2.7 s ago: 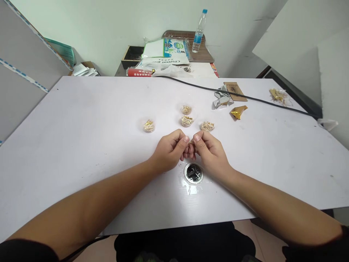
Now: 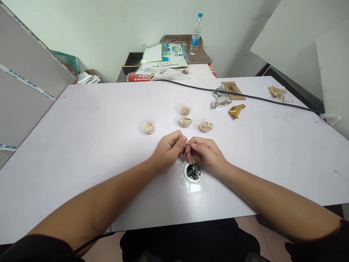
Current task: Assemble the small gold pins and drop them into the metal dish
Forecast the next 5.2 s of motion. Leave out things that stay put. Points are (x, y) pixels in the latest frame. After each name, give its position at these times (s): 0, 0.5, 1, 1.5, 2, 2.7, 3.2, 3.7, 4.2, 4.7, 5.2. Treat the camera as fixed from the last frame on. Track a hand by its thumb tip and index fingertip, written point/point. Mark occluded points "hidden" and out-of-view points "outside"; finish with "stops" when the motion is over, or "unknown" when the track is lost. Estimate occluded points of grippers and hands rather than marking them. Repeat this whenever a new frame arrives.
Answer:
small gold pin: (189, 143) (189, 144) (187, 146) (190, 143) (191, 144) (192, 145) (191, 145) (191, 146) (194, 147) stops
left hand: (188, 136)/(183, 147) (190, 139)/(183, 150) (192, 139)/(183, 150) (189, 139)/(184, 149) (187, 143)/(185, 151) (189, 146)/(187, 148) (188, 148)/(187, 151) (187, 148)/(188, 155) (189, 148)/(188, 157) (190, 149)/(187, 158) (192, 152)/(192, 159)
right hand: (189, 144)/(189, 154) (189, 145)/(187, 156) (187, 146)/(187, 158) (189, 143)/(189, 155) (193, 143)/(194, 155) (193, 144)/(194, 154) (192, 145)/(195, 154) (192, 144)/(195, 155) (194, 146)/(196, 157) (194, 148)/(199, 159) (195, 149)/(201, 160)

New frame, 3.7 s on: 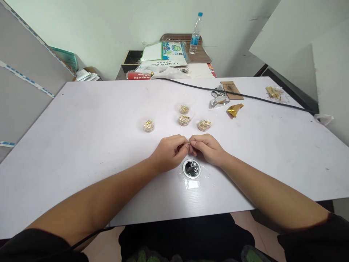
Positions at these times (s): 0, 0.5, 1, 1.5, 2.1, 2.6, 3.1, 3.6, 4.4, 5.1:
left hand: (185, 146)/(187, 152) (187, 145)/(186, 154) (189, 147)/(185, 155) (190, 149)/(190, 156) (190, 149)/(189, 158) (189, 150)/(189, 158) (190, 146)/(188, 154) (190, 143)/(187, 149) (185, 103)/(186, 104) (185, 103)/(184, 105)
right hand: (190, 142)/(193, 152) (192, 144)/(194, 155) (193, 145)/(197, 156) (193, 146)/(199, 157) (193, 148)/(200, 159) (192, 149)/(200, 160) (192, 145)/(192, 142) (197, 139)/(195, 141) (183, 147)/(182, 148) (183, 147)/(183, 146)

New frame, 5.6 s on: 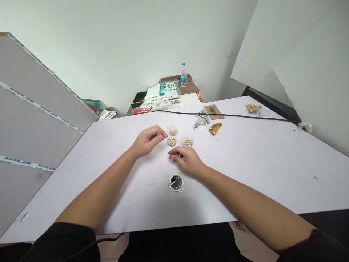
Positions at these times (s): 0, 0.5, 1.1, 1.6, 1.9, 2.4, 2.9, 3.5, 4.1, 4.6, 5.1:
thin gold pin insert: (166, 138) (168, 156) (170, 156) (169, 156) (168, 157) (168, 157) hidden hidden hidden hidden hidden
left hand: (163, 135)/(160, 141) (169, 157)/(164, 158) (171, 156)/(170, 155) (168, 154)/(168, 156) (168, 151)/(167, 156) (169, 152)/(167, 156) (167, 152)/(166, 156) (167, 153)/(166, 156) (168, 151)/(165, 154) (166, 152)/(165, 155) (164, 153)/(165, 157)

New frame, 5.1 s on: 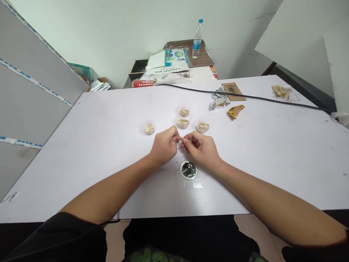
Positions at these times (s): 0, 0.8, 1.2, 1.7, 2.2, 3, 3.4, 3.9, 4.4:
left hand: (176, 137)/(176, 141) (180, 138)/(179, 144) (180, 141)/(179, 146) (180, 144)/(179, 148) (181, 144)/(179, 149) (182, 145)/(180, 149) (181, 144)/(180, 149) (139, 119)/(137, 125) (145, 124)/(142, 114)
right hand: (182, 140)/(183, 144) (185, 139)/(186, 142) (186, 140)/(186, 146) (187, 141)/(189, 147) (186, 142)/(185, 148) (189, 143)/(193, 150) (187, 142)/(190, 151) (185, 144)/(182, 148) (185, 145)/(182, 151)

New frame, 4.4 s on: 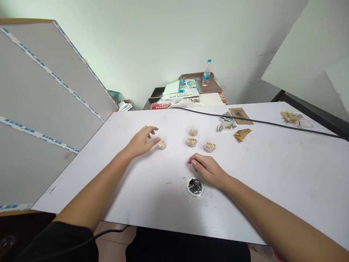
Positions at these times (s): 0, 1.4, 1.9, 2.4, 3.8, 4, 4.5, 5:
left hand: (160, 140)/(158, 131) (191, 136)/(193, 137) (190, 138)/(192, 140) (193, 137)/(194, 138) (204, 133)/(206, 136) (208, 138)/(207, 141) (210, 141)/(211, 143) (209, 141)/(208, 143)
right hand: (192, 161)/(190, 166) (191, 164)/(191, 167) (192, 164)/(191, 167) (193, 162)/(192, 166) (200, 158)/(199, 160) (200, 158)/(201, 161) stops

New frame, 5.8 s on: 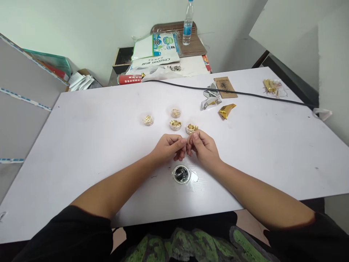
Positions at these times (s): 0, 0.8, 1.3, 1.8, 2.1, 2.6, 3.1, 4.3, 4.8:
left hand: (188, 139)/(183, 151) (188, 144)/(182, 157) (187, 145)/(182, 158) (189, 146)/(181, 157) (189, 146)/(180, 156) (185, 149)/(180, 156) (183, 148)/(176, 158) (180, 137)/(177, 141) (182, 139)/(178, 140)
right hand: (193, 134)/(192, 145) (188, 139)/(191, 150) (188, 140)/(191, 151) (186, 141)/(190, 152) (184, 141)/(192, 151) (181, 142)/(189, 152) (179, 143)/(190, 152) (182, 142)/(184, 141) (182, 142)/(180, 139)

